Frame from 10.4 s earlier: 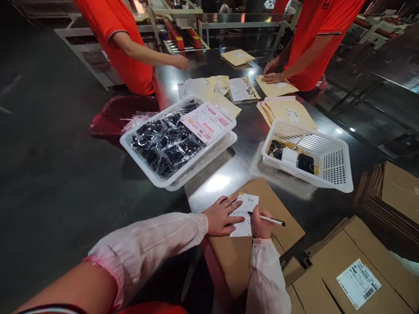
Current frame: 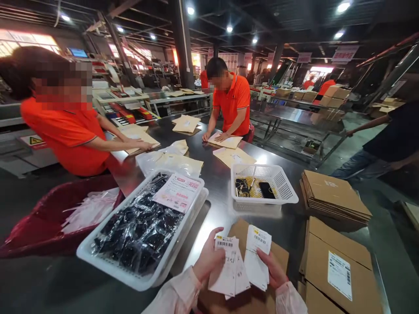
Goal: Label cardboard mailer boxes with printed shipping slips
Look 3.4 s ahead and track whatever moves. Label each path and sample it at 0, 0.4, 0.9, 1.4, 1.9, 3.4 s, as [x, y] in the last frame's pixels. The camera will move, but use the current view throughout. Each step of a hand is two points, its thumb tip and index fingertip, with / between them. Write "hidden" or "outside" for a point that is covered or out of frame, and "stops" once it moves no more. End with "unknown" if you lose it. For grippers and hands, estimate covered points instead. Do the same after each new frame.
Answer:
bunch of white shipping slips: [239, 262] [239, 271] [241, 286] [241, 294] outside outside
left hand: [225, 254]/[223, 229] [235, 255]/[229, 226] [238, 281]/[242, 286] [233, 292]/[235, 290] outside outside

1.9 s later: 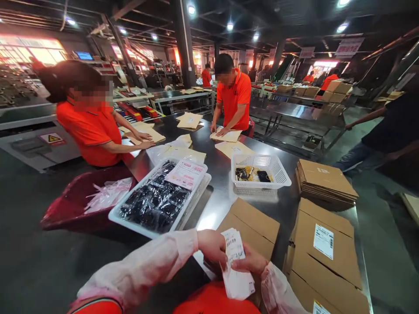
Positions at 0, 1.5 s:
bunch of white shipping slips: [236, 264] [233, 297]
left hand: [228, 261]/[225, 254] [243, 282]/[252, 265]
right hand: [235, 268]/[225, 254] [244, 268]/[238, 261]

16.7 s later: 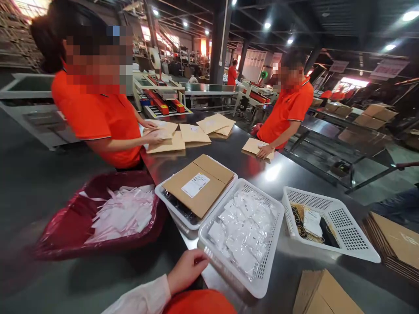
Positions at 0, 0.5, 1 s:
left hand: [208, 261]/[209, 266] [200, 249]/[201, 255] [181, 244]/[179, 248]

